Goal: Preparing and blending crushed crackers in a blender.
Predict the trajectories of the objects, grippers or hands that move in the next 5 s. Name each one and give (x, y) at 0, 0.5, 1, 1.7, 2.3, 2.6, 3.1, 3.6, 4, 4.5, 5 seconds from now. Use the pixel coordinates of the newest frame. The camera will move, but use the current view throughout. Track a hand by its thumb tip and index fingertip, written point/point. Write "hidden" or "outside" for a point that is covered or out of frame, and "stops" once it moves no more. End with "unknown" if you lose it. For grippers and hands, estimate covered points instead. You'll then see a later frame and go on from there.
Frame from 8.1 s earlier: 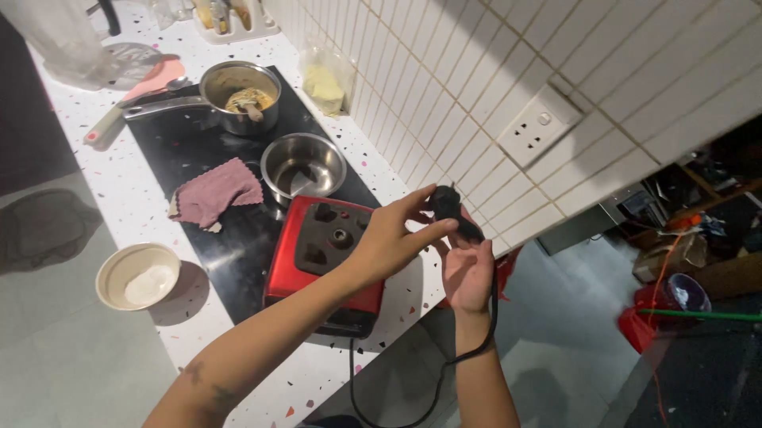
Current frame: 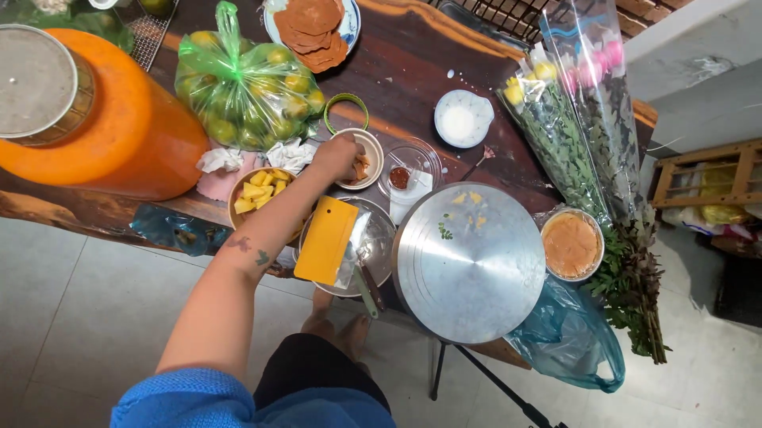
paper bowl for cracker pieces: (357, 158) (347, 153) (355, 164) (390, 211) (433, 295) (449, 296) (465, 298) (473, 312) (471, 320) stops
stack of thin brown crackers: (310, 21) (310, 21) (310, 21) (310, 21) (310, 21) (310, 21) (310, 21) (310, 21) (314, 16) (305, 20) (297, 5)
left hand: (352, 164)/(357, 147) (345, 158)/(352, 153) (343, 151)/(346, 142) (358, 188)/(357, 177) (415, 282)/(413, 272) (432, 287)/(428, 276) (430, 242)/(418, 230) (325, 84)/(325, 35) (302, 39)/(309, 29) (287, 1)/outside outside

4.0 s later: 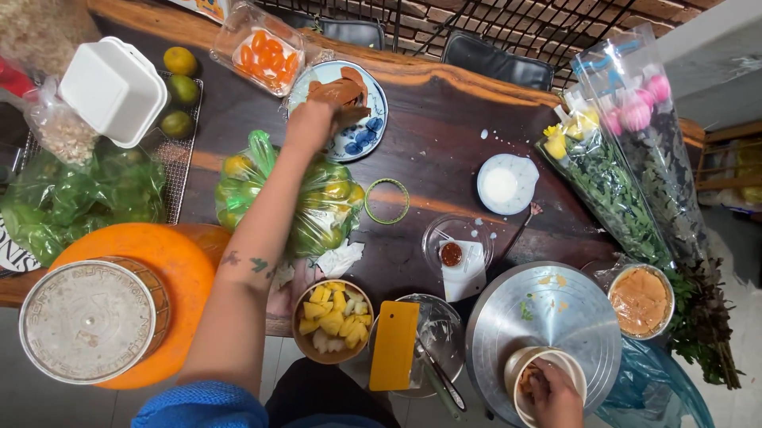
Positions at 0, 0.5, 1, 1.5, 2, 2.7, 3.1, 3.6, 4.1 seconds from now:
paper bowl for cracker pieces: (545, 384) (544, 391) (541, 390) (536, 384) (537, 380) (534, 382) (532, 381) (526, 374) (563, 322)
stack of thin brown crackers: (339, 99) (334, 110) (317, 87) (376, 113) (344, 100) (342, 107) (328, 106) stops
left hand: (332, 127)/(337, 115) (316, 98)/(317, 84) (294, 88)/(294, 76) (356, 103)/(353, 90) (326, 98)/(317, 86) (331, 137)/(301, 110) (315, 127)/(302, 118) (347, 122)/(323, 97) (334, 110)/(337, 95)
right hand: (533, 378)/(537, 360) (533, 390)/(534, 363) (532, 390)/(535, 363) (536, 386)/(540, 363) (536, 386)/(539, 364) (535, 390)/(539, 367) (536, 386)/(544, 366) (545, 402)/(554, 385) (563, 402)/(570, 386)

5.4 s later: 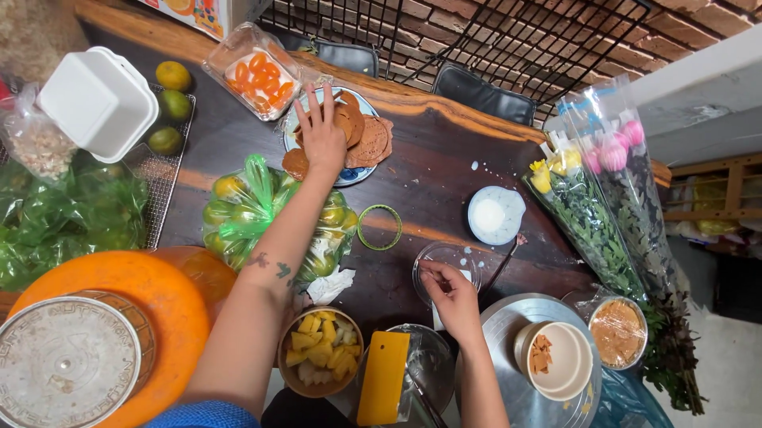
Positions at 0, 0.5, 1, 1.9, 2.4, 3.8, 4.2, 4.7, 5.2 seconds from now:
paper bowl for cracker pieces: (556, 359) (556, 359) (556, 359) (556, 359) (556, 359) (556, 359) (556, 359) outside outside
thin round brown cracker: (338, 122) (338, 127) (346, 119) (351, 134) (327, 133) (565, 353) (559, 348) hidden hidden
left hand: (329, 132)/(324, 125) (332, 143)/(321, 137) (326, 113)/(324, 117) (352, 141)/(341, 128) (330, 136)/(330, 130) (574, 363)/(566, 358) (569, 358)/(560, 355) (545, 342)/(551, 333) (550, 421)/(552, 414)
right hand: (424, 277)/(422, 263) (422, 284)/(421, 270) (421, 266)/(421, 252) (360, 147)/(361, 137) (351, 123)/(350, 118) (580, 357)/(575, 355) (569, 348)/(567, 349) (575, 375)/(596, 358) outside/(553, 426)

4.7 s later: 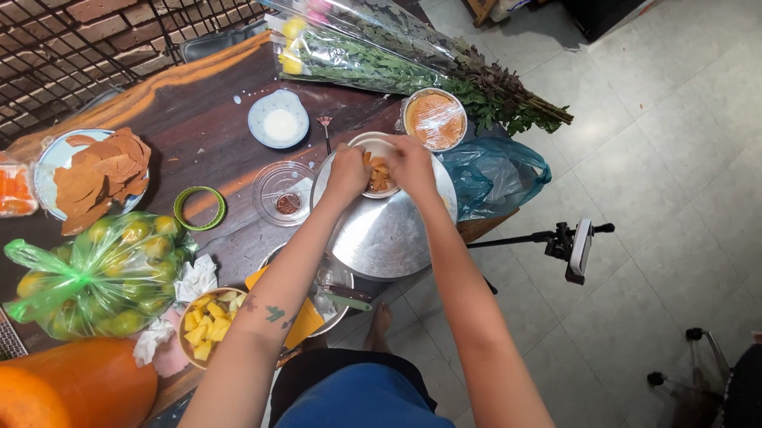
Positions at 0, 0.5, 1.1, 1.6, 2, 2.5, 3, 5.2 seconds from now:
paper bowl for cracker pieces: (376, 165) (400, 208) outside outside outside outside outside outside
left hand: (364, 163)/(364, 154) (390, 210)/(392, 204) outside outside outside outside outside outside
right hand: (386, 164)/(386, 139) (421, 222)/(417, 212) outside outside outside outside outside outside

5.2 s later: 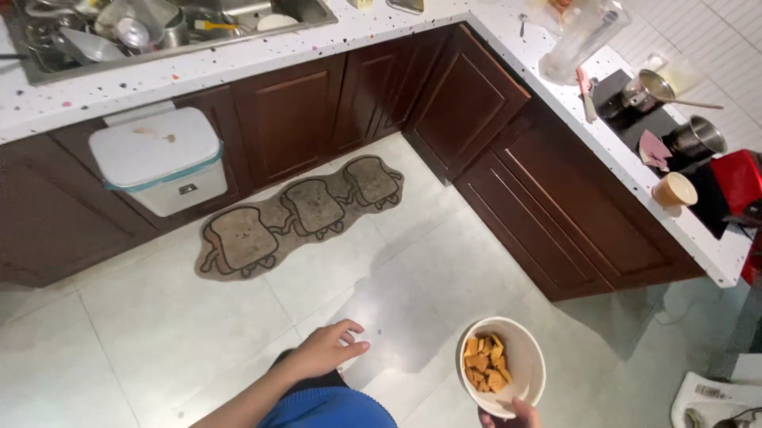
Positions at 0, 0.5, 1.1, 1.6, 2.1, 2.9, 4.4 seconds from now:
paper bowl for cracker pieces: (501, 366) (561, 201) (666, 54) outside (651, 12) (552, 94) hidden
clear blender jar: (581, 40) (581, 40) (581, 40) (584, 44) (579, 62) (559, 28) outside
left hand: (364, 347)/(360, 333) (465, 173)/(458, 168) (560, 75)/(553, 66) (564, 65)/(561, 29) (565, 78)/(567, 48) (548, 51)/(546, 30) (761, 159)/outside
right hand: (522, 390)/(504, 370) (569, 222)/(555, 215) (667, 68)/(671, 60) (633, 15)/outside (649, 18)/(671, 8) (562, 99)/(563, 105) outside

